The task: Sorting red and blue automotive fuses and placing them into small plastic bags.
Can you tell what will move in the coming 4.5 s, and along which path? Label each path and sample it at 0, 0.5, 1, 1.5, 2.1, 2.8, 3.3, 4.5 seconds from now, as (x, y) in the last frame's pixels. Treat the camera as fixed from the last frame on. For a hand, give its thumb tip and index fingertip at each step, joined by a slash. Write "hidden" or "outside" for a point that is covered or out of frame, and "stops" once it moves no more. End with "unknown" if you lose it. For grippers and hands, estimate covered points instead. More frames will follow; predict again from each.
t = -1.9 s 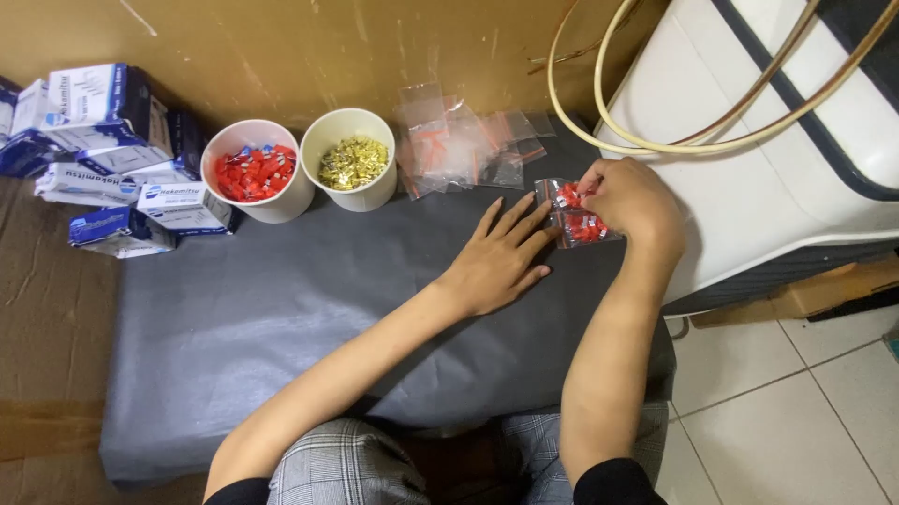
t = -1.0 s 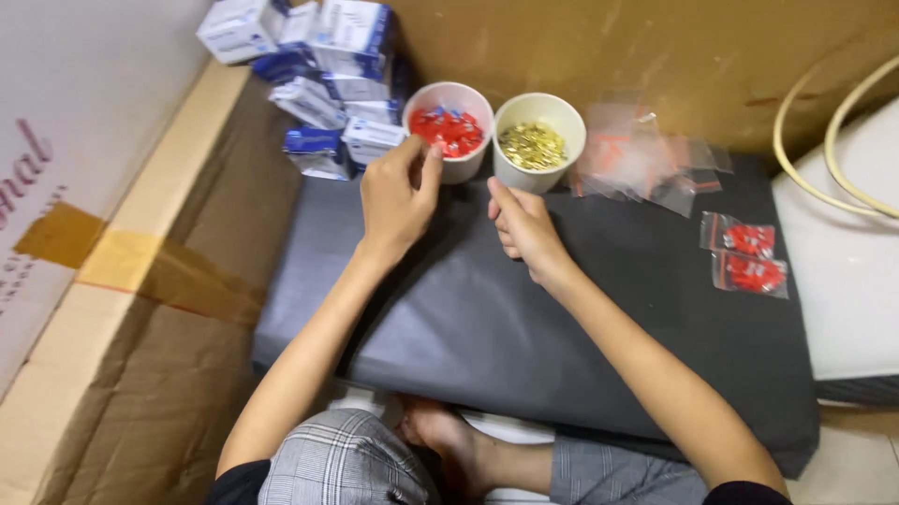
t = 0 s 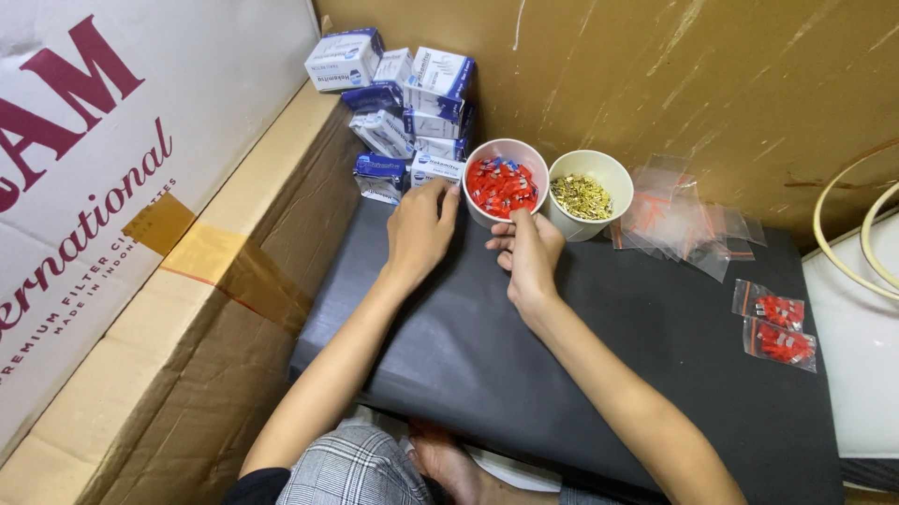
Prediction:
white paper cup of red and blue fuses: (506, 184) (484, 212) (479, 215) (477, 212) (477, 209) (475, 212) (472, 212) (475, 201)
left hand: (452, 188)/(452, 204) (447, 194)/(433, 211) (441, 196)/(433, 212) (438, 195)/(434, 207) (438, 196)/(434, 209) (438, 196)/(432, 210) (453, 209)/(430, 211) (452, 198)/(428, 208)
right hand: (514, 211)/(508, 220) (488, 245)/(481, 268) (471, 256)/(475, 281) (467, 257)/(472, 279) (470, 258)/(476, 279) (477, 247)/(477, 284) (464, 253)/(474, 282) (463, 243)/(478, 273)

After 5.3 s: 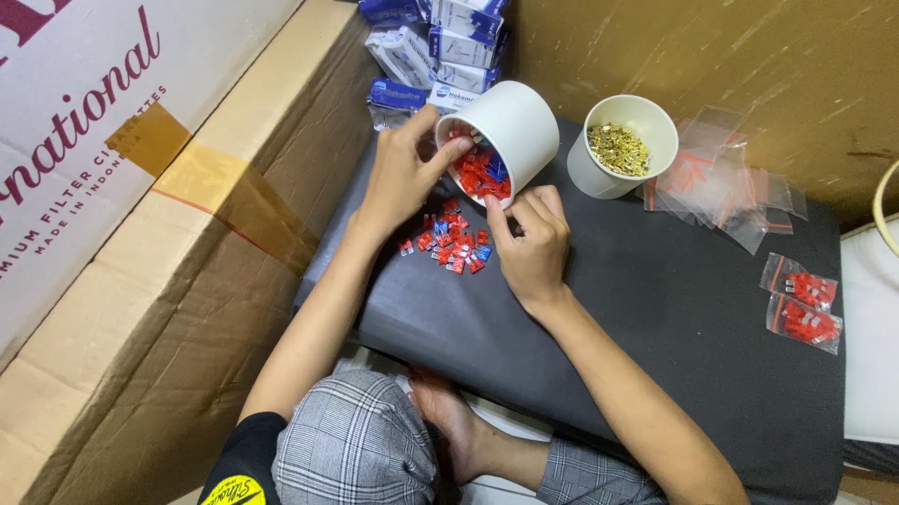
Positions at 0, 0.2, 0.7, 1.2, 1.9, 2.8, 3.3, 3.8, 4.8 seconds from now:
white paper cup of red and blue fuses: (497, 142) (497, 141) (498, 132) (490, 147) (495, 171) (537, 112) stops
left hand: (477, 141)/(450, 144) (479, 139)/(450, 144) (478, 135)/(452, 148) (473, 141)/(450, 149) (457, 130)/(446, 174) (519, 182)/(520, 142) (462, 216)/(461, 182) (442, 195)/(442, 185) (439, 179)/(440, 166)
right hand: (483, 193)/(501, 227) (482, 192)/(499, 228) (483, 179)/(520, 222) (488, 179)/(512, 223) (525, 181)/(540, 190) (551, 134)/(547, 147) (486, 253)/(475, 214) (478, 228)/(472, 197) (457, 225)/(449, 215)

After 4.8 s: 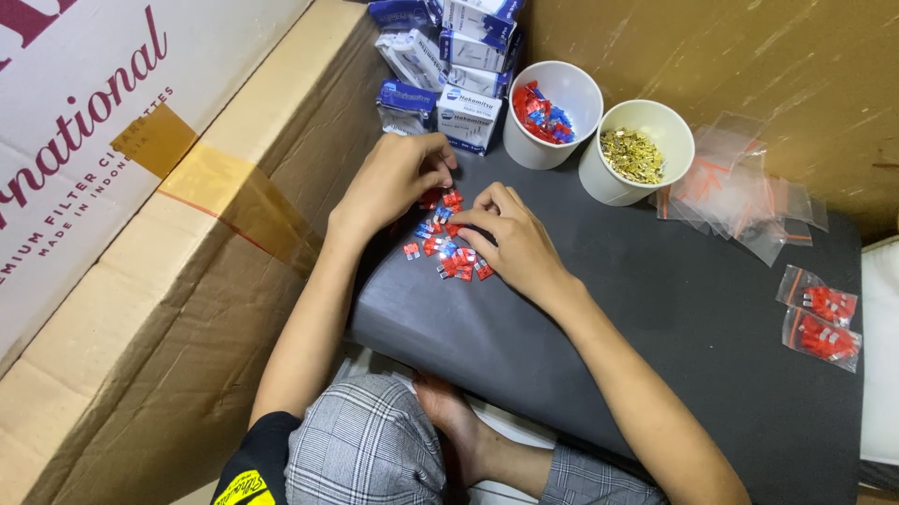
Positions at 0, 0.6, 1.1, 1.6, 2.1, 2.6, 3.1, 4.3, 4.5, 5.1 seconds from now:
red blade fuse: (452, 229) (559, 257) (619, 289) stops
red blade fuse: (451, 198) (528, 245) (604, 287) stops
red blade fuse: hidden hidden hidden hidden (470, 266) (461, 238) (496, 236) (631, 267) stops
red blade fuse: hidden hidden (418, 237) (418, 237) (407, 226) (398, 216) (484, 203) (615, 259) stops
left hand: (446, 185)/(447, 172) (539, 244)/(546, 228) (624, 281)/(632, 264) (609, 284)/(611, 258) (395, 228)/(379, 214) (388, 210)/(390, 205) (471, 200)/(479, 189) (600, 262)/(603, 249) (601, 262)/(601, 252) (602, 263)/(595, 259)
right hand: (463, 232)/(455, 221) (573, 253)/(566, 255) (655, 285)/(647, 281) (630, 269)/(633, 271) (473, 280)/(473, 265) (464, 252)/(457, 232) (501, 230)/(487, 229) (648, 280)/(642, 270) (641, 279)/(640, 267) (640, 277)/(639, 272)

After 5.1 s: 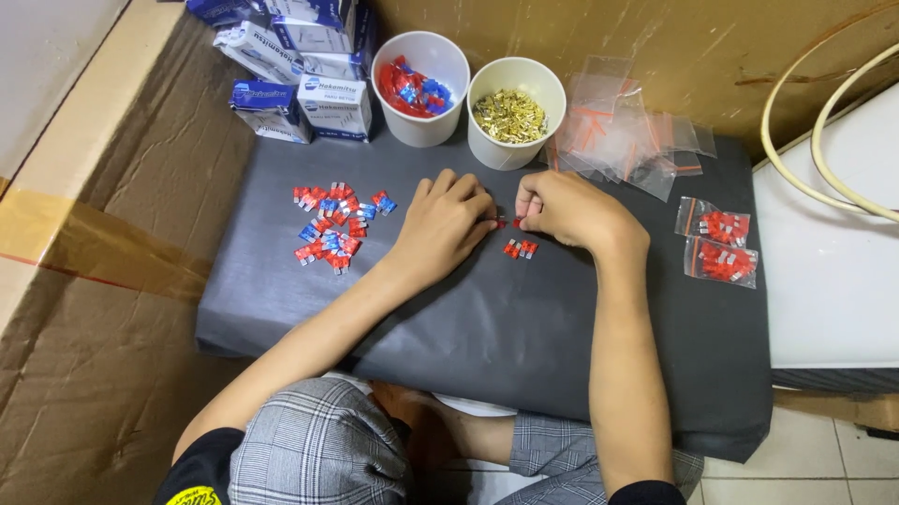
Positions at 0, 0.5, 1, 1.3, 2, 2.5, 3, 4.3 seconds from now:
red blade fuse: (518, 222) (520, 221) (520, 221) (513, 219) (499, 214) (499, 214) hidden hidden
red blade fuse: hidden hidden hidden hidden (317, 202) (352, 198) (407, 206) (500, 223)
red blade fuse: hidden hidden hidden hidden hidden (326, 184) (387, 187) (481, 231)
left hand: (492, 222)/(483, 220) (484, 218)/(479, 209) (491, 221)/(487, 215) (392, 192)/(390, 179) (318, 198)/(317, 162) (321, 188)/(319, 165) (373, 188)/(373, 181) (428, 180)/(428, 178)
right hand: (533, 229)/(531, 225) (543, 236)/(535, 216) (534, 238)/(535, 220) (461, 206)/(463, 194) (336, 221)/(327, 212) (366, 200)/(364, 197) (422, 206)/(424, 207) (482, 195)/(489, 196)

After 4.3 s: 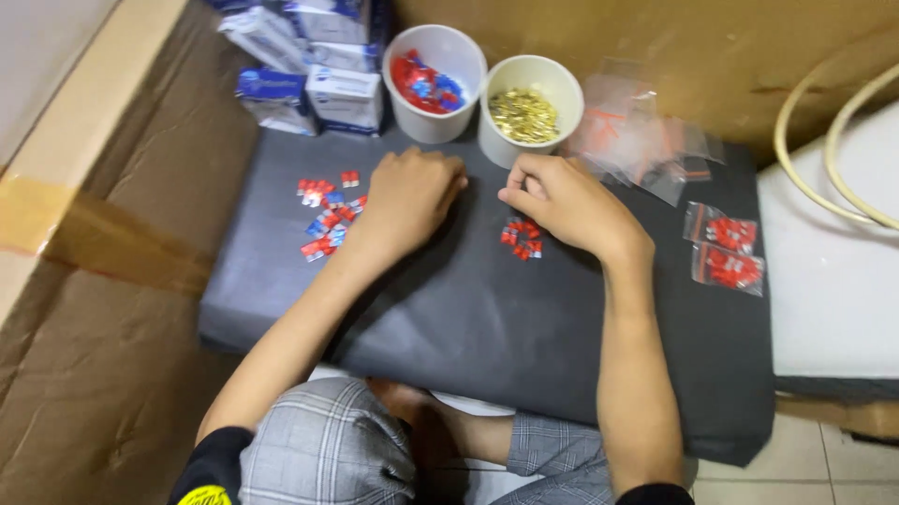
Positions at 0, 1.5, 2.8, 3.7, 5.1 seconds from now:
left hand: (457, 182)/(455, 179) (465, 209)/(475, 191) (406, 185)/(405, 178) (318, 176)/(322, 193) (676, 199)/(681, 137)
right hand: (513, 200)/(519, 202) (509, 229)/(504, 231) (460, 212)/(461, 208) (392, 214)/(390, 203) (688, 132)/(685, 116)

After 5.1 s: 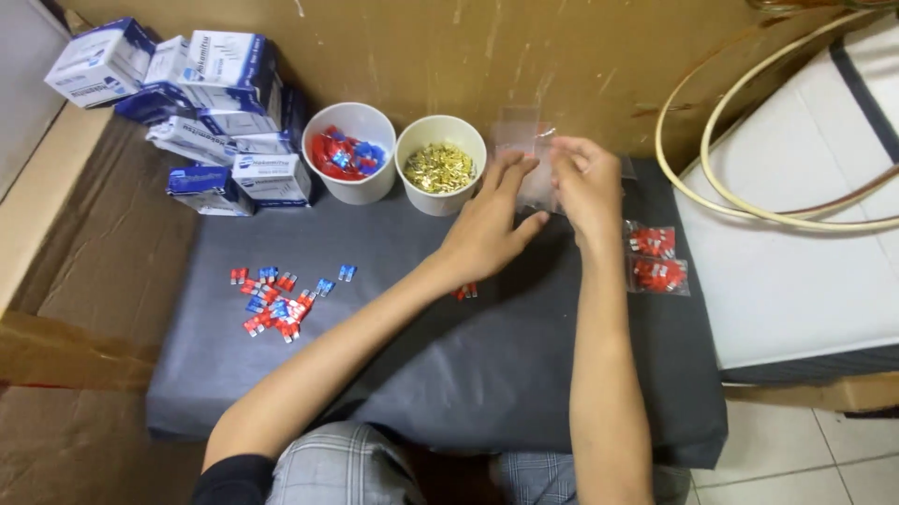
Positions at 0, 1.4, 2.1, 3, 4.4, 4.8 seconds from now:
empty clear zip bag: (545, 175) (477, 258) (435, 263) (423, 255) (423, 256) (414, 247)
left hand: (541, 218)/(536, 164) (490, 303)/(480, 219) (450, 287)/(445, 231) (449, 276)/(428, 227) (450, 276)/(427, 230) (445, 266)/(419, 222)
right hand: (555, 156)/(553, 143) (477, 237)/(489, 245) (453, 259)/(458, 256) (450, 267)/(448, 263) (436, 242)/(444, 255) (437, 241)/(437, 245)

